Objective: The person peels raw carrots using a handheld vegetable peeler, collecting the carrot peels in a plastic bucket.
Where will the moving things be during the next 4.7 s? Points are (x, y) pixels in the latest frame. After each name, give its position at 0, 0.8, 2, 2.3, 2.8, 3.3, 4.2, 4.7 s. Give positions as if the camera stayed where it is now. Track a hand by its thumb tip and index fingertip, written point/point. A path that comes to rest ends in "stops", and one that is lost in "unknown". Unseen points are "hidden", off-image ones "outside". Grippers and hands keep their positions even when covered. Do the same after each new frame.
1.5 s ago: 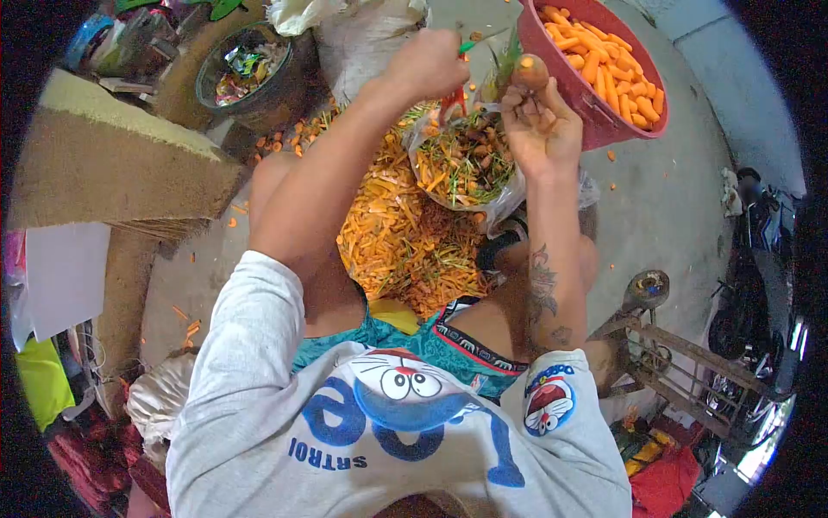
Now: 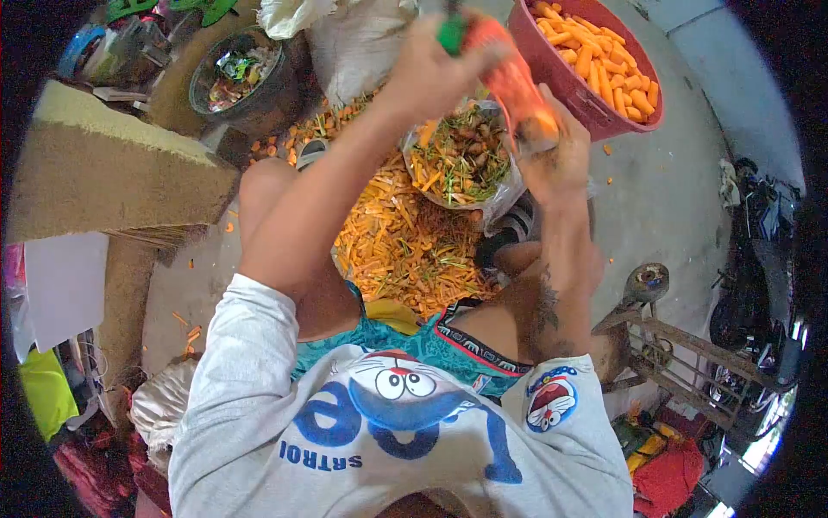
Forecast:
red vegetable peeler: (507, 78) (511, 89) (463, 34) (507, 87) (449, 26) (508, 81) (448, 121) (424, 131)
green-handled knife: (452, 31) (452, 36) (444, 41) (442, 42) (376, 10) (446, 35) (462, 68) (444, 68)
carrot: (538, 119) (545, 130) (530, 116) (543, 129) (525, 110) (541, 129) (548, 101) (564, 100)
left hand: (502, 50)/(486, 40) (491, 43)/(481, 35) (440, 1)/outside (496, 65)/(484, 52) outside (502, 55)/(492, 53) (450, 95)/(444, 76) (426, 94)/(416, 86)
right hand: (549, 85)/(510, 74) (551, 94)/(517, 79) (553, 104)/(516, 94) (556, 94)/(519, 82) (541, 100)/(506, 83) (553, 95)/(521, 83) (577, 85)/(535, 72) (582, 77)/(557, 71)

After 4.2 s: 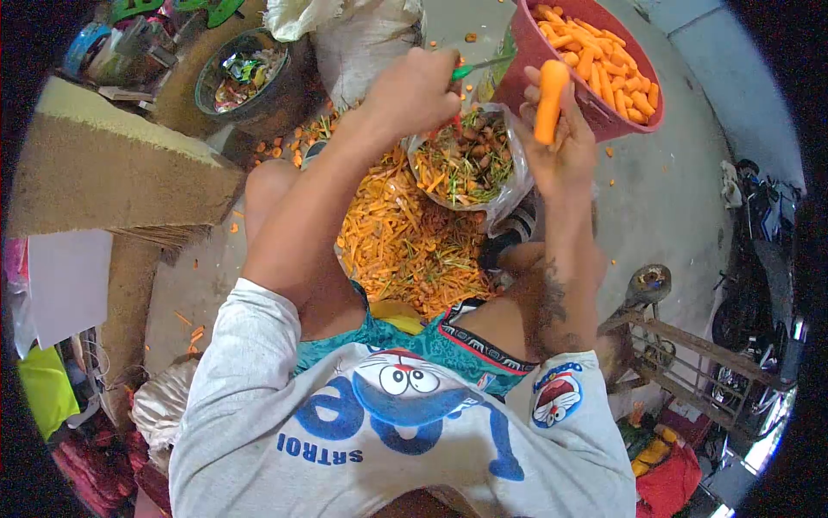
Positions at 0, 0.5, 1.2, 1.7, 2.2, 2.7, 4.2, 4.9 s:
red vegetable peeler: (453, 122) (429, 132) (371, 106) (369, 114) (353, 108) (357, 110) (446, 130) (466, 122)
green-handled knife: (466, 70) (448, 70) (388, 41) (389, 50) (377, 43) (377, 46) (461, 68) (473, 68)
carrot: hidden hidden hidden hidden hidden (393, 139) (549, 97) (517, 92)
left hand: (454, 96)/(449, 78) (432, 95)/(421, 88) (371, 64)/(368, 59) (374, 70)/(372, 62) (351, 71)/(352, 64) (355, 74)/(353, 68) (450, 93)/(441, 89) (462, 86)/(451, 79)
right hand: (577, 86)/(536, 74) (581, 78)/(557, 72) (417, 158)/(435, 145) (402, 214)/(404, 202) (421, 152)/(429, 145) (488, 155)/(493, 140) (542, 96)/(558, 100) (539, 102)/(526, 93)

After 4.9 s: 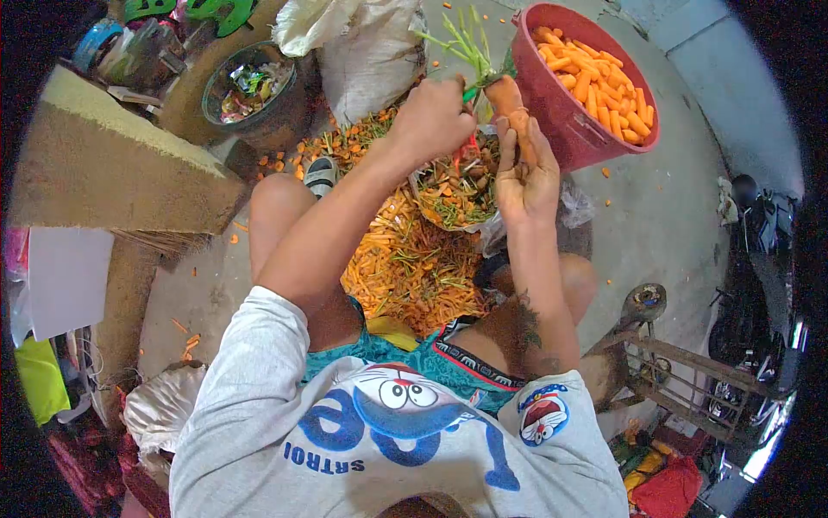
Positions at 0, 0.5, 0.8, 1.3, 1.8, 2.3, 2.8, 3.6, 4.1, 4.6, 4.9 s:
red vegetable peeler: (464, 145) (451, 115) (452, 106) (460, 99) (481, 104) (432, 51) (492, 118) (507, 141) (442, 65) (463, 85) (429, 55)
green-handled knife: (472, 92) (429, 67) (424, 65) (415, 55) (423, 53) (367, 39) (434, 80) (453, 106) (370, 40) (402, 65) (359, 41)
carrot: (514, 117) (606, 114) (622, 119) (565, 129) (513, 157) (518, 142) (524, 161) (527, 174) (510, 152) (515, 148) (517, 144)
left hand: (462, 110)/(451, 102) (451, 90)/(443, 81) (451, 84)/(440, 80) (459, 76)/(452, 77) (471, 72)/(463, 67) (412, 24)/(408, 34) (471, 86)/(459, 78) (495, 101)/(485, 93) (416, 45)/(407, 47) (453, 66)/(445, 61) (420, 37)/(412, 36)
right hand: (534, 126)/(522, 117) (617, 137)/(618, 119) (625, 144)/(628, 128) (581, 125)/(566, 114) (525, 132)/(497, 119) (541, 141)/(509, 129) (533, 135)/(504, 129) (536, 135)/(506, 129) (529, 140)/(500, 133) (531, 137)/(500, 133) (539, 138)/(510, 137)

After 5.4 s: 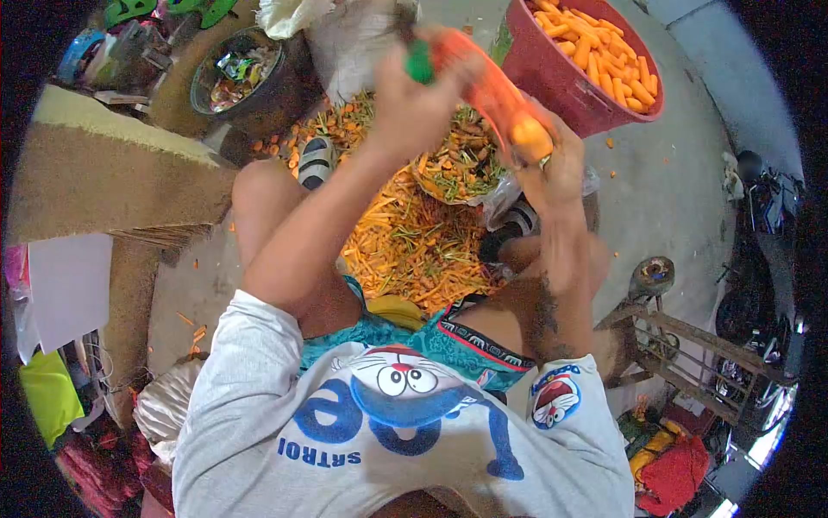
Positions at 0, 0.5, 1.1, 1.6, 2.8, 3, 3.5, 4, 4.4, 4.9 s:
red vegetable peeler: (489, 88) (472, 66) (512, 113) (460, 47) (430, 126) (467, 118) (411, 147) (394, 88) (338, 113) (361, 101)
green-handled knife: (418, 60) (395, 34) (444, 74) (385, 24) (434, 79) (478, 96) (435, 84) (411, 24) (376, 45) (388, 34)
carrot: (528, 132) (528, 137) (533, 138) (526, 127) (552, 118) (525, 112) (566, 96) hidden hidden hidden
left hand: (467, 52)/(452, 43) (449, 42)/(442, 36) (506, 82)/(496, 70) (440, 26)/(431, 20) (429, 99)/(422, 86) (450, 116)/(454, 82) (418, 110)/(408, 106) (393, 47)/(388, 40) (348, 66)/(351, 55) (365, 57)/(365, 49)
right hand: (539, 108)/(506, 91) (546, 107)/(513, 85) (544, 101)/(510, 87) (550, 110)/(517, 98) (578, 99)/(534, 82) (533, 100)/(521, 105) (589, 86)/(556, 76) (477, 86)/(468, 93) (428, 146)/(451, 149) (450, 142)/(443, 152)

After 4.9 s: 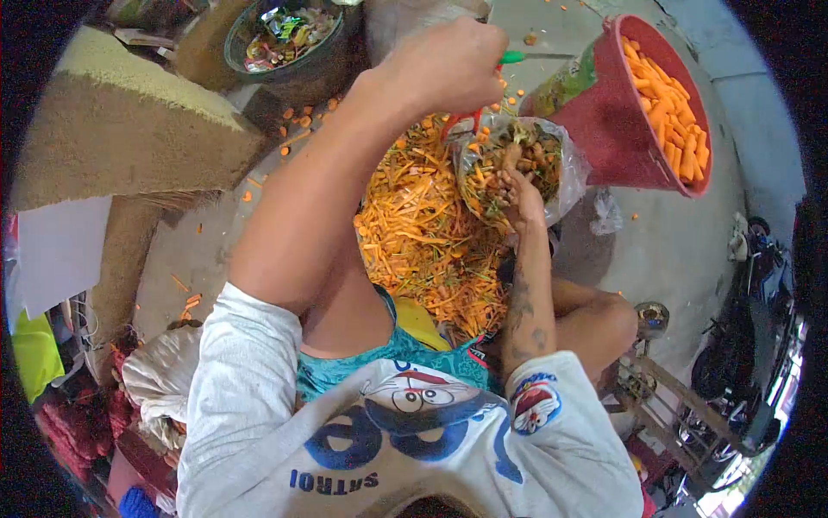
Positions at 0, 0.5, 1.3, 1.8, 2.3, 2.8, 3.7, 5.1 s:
red vegetable peeler: (462, 123) (514, 113) (609, 104) (587, 62) (639, 191) (620, 113) (612, 100) (609, 88)
green-handled knife: (515, 57) (584, 118) (567, 32) (596, 77) (620, 124) (572, 50) (558, 44) (541, 32)
carrot: (511, 162) (600, 169) (631, 190) (637, 205) (640, 228) (629, 207) (636, 200) (638, 215)
left hand: (482, 73)/(480, 61) (556, 134)/(551, 115) (613, 73)/(594, 69) (589, 48)/(568, 40) (652, 174)/(638, 152) (625, 86)/(606, 71) (616, 72)/(597, 65) (616, 66)/(600, 61)
right hand: (511, 169)/(498, 174) (613, 154)/(592, 140) (651, 185)/(626, 163) (654, 208)/(633, 179) (656, 204)/(632, 167) (651, 205)/(630, 173) (657, 203)/(634, 172) (661, 220)/(636, 185)

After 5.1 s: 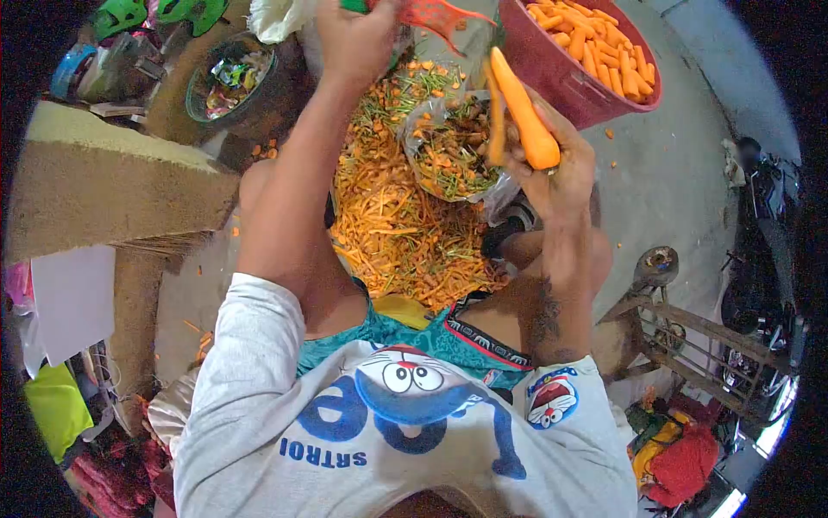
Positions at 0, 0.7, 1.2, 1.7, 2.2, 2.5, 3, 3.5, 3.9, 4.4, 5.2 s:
red vegetable peeler: (435, 16) (459, 124) (467, 121) (426, 131) (377, 112) (358, 108) (351, 117) (340, 111) (336, 109) (392, 124) (408, 115)
green-handled knife: (353, 5) (473, 74) (476, 75) (444, 71) (397, 45) (376, 41) (370, 51) (360, 46) (356, 46) (430, 63) (431, 54)
carrot: (525, 111) (518, 107) (536, 107) (558, 95) hidden hidden hidden hidden hidden hidden hidden
carrot: hidden hidden hidden hidden hidden hidden hidden hidden hidden (462, 100) (486, 88)
left hand: outside (458, 90)/(462, 67) (458, 94)/(458, 69) (430, 94)/(419, 84) (379, 69)/(374, 60) (358, 64)/(355, 57) (356, 75)/(354, 66) (335, 72)/(335, 61) (336, 72)/(333, 60) (405, 89)/(407, 68) (405, 79)/(408, 65)
right hand: (553, 105)/(510, 84) (534, 104)/(504, 98) (545, 91)/(527, 92) (578, 67)/(549, 69) (450, 117)/(445, 117) (421, 182)/(430, 163) (437, 211)/(435, 193) (435, 162)/(432, 153) (431, 182)/(439, 164) (462, 88)/(461, 83) (487, 86)/(486, 78)

